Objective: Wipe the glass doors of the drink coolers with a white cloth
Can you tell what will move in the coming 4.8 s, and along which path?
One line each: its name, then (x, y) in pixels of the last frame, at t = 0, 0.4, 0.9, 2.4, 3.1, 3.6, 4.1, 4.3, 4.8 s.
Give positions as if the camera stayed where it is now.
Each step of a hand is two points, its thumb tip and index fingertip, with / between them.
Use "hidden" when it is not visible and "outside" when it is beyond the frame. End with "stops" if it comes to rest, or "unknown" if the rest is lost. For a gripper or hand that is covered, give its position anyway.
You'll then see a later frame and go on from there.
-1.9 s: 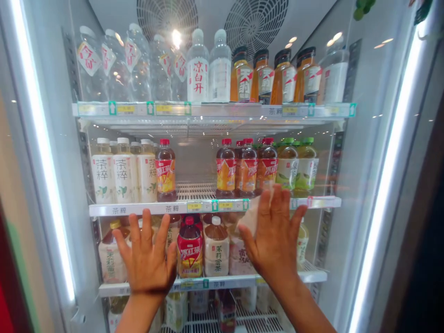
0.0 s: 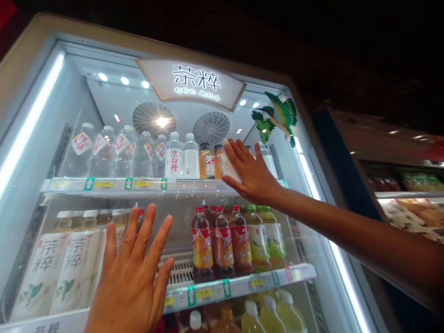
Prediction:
white cloth: (232, 165) (286, 162) (286, 193) (121, 173) (113, 138) (81, 307) outside (202, 309) (244, 305)
left hand: (175, 260)/(172, 219) (247, 234)/(249, 197) (274, 217)/(282, 184) (93, 243)/(101, 208) (70, 274)/(62, 229) (141, 299)/(132, 252) (114, 309)/(20, 328) outside/(246, 322) outside/(276, 313)
right hand: (215, 186)/(218, 149) (271, 176)/(277, 143) (282, 202)/(269, 160) (113, 178)/(102, 137) (90, 164)/(93, 122) (187, 286)/(180, 231) (267, 311)/(276, 280) (287, 314)/(306, 284) (273, 319)/(250, 287)

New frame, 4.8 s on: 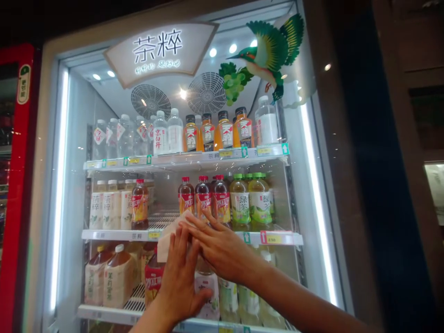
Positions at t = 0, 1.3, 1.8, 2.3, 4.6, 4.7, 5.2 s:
white cloth: (174, 238) (155, 243) (143, 207) (194, 206) hidden (90, 255) (107, 275)
left hand: (204, 288)/(194, 246) (186, 261)/(174, 222) (173, 244)/(152, 214) (229, 248)/(222, 199) (119, 246)/(101, 223) (123, 264)/(105, 239) (140, 288)/(124, 257)
right hand: (196, 250)/(182, 229) (217, 262)/(214, 235) (213, 265)/(214, 235) (250, 245)/(258, 219) (200, 266)/(206, 246) (203, 265)/(205, 247) (200, 272)/(204, 253)

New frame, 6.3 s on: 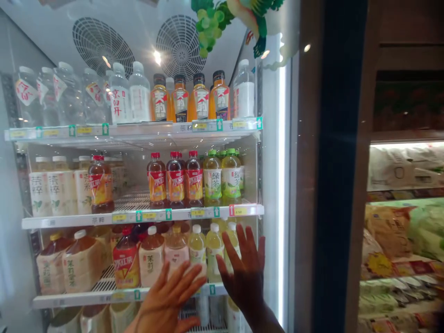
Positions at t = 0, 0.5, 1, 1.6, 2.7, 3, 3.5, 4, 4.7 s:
white cloth: (169, 285) (156, 296) (109, 273) (54, 267) (13, 256) (72, 285) (97, 234) (172, 202) (200, 203)
left hand: (203, 306)/(208, 266) (190, 303)/(193, 277) (141, 275)/(119, 255) (96, 278)/(67, 254) (61, 270)/(32, 246) (105, 308)/(97, 277) (132, 274)/(128, 234) (213, 250)/(210, 205) (244, 250)/(240, 198)
right hand: (222, 253)/(226, 235) (220, 257)/(223, 243) (179, 282)/(187, 260) (170, 288)/(174, 270) (165, 280)/(169, 269) (168, 280)/(172, 266) (176, 282)/(179, 269) (226, 252)/(239, 233) (233, 258)/(256, 242)

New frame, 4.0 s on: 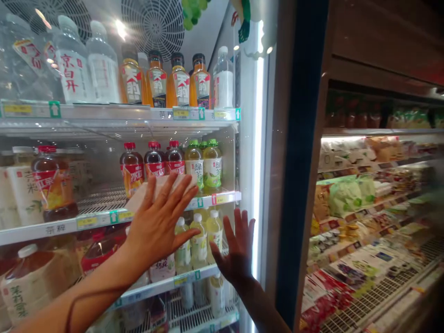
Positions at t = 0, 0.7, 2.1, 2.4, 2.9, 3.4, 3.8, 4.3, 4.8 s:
white cloth: (154, 196) (187, 194) (158, 210) (93, 220) (2, 166) (53, 204) (143, 226) (208, 227) (221, 215)
left hand: (201, 240)/(197, 195) (230, 234)/(225, 186) (90, 235)/(73, 205) (23, 245)/outside outside outside (74, 295)/(58, 253) (156, 274)/(152, 238) (158, 291)/(159, 266)
right hand: (211, 239)/(224, 219) (218, 244)/(240, 225) (147, 226)/(133, 203) (90, 234)/(57, 215) outside (32, 242)/(2, 213) (129, 247)/(118, 223) (198, 238)/(195, 215) (206, 246)/(198, 224)

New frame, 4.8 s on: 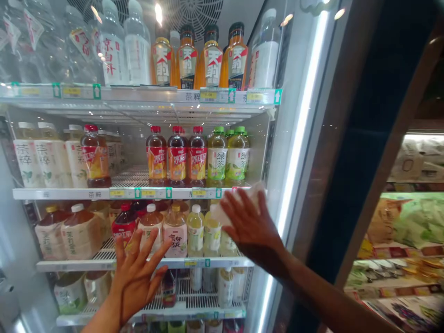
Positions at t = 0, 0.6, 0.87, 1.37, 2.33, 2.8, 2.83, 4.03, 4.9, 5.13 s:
white cloth: (238, 206) (165, 277) (141, 257) (87, 276) (179, 228) (237, 242) (236, 248) (191, 275) (131, 279) (125, 240)
left hand: (167, 262)/(170, 241) (115, 274)/(113, 250) (94, 272)/(88, 251) (60, 275)/(47, 254) unknown
right hand: (217, 234)/(212, 211) (160, 303)/(148, 273) (133, 291)/(122, 263) (81, 297)/(68, 271) (168, 247)/(152, 231) (224, 251)/(236, 236) (224, 255)/(236, 241) (183, 281)/(187, 271) (126, 276)/(123, 263) (109, 258)/(106, 239)

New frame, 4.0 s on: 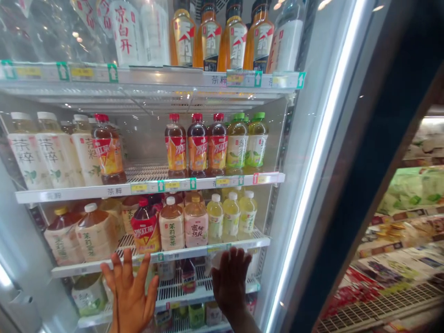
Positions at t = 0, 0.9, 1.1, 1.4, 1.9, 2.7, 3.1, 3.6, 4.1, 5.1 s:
white cloth: (225, 262) (169, 274) (156, 236) (144, 236) (112, 174) (54, 73) outside outside (322, 57) (213, 157)
left hand: (154, 274)/(146, 259) (113, 271)/(96, 260) (105, 270)/(85, 260) (90, 269)/(61, 262) (62, 236)/(36, 217) (16, 133)/outside (79, 83)/outside (227, 74)/outside (277, 95)/(300, 29) (169, 202)/(162, 166)
right hand: (215, 269)/(224, 258) (160, 273)/(160, 259) (140, 257)/(138, 237) (131, 251)/(127, 231) (107, 197)/(85, 171) (53, 89)/(4, 37) (142, 26)/outside (278, 8)/outside (303, 72)/(315, 10) (210, 172)/(201, 138)

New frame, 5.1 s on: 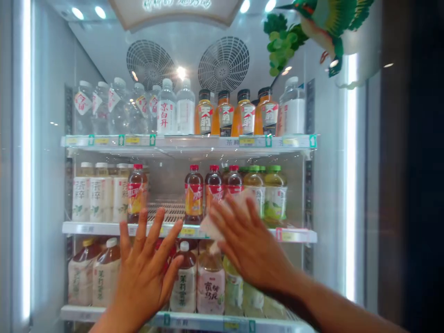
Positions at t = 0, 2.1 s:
white cloth: (228, 216) (272, 319)
right hand: (226, 228)/(216, 199) (254, 327)/(270, 313)

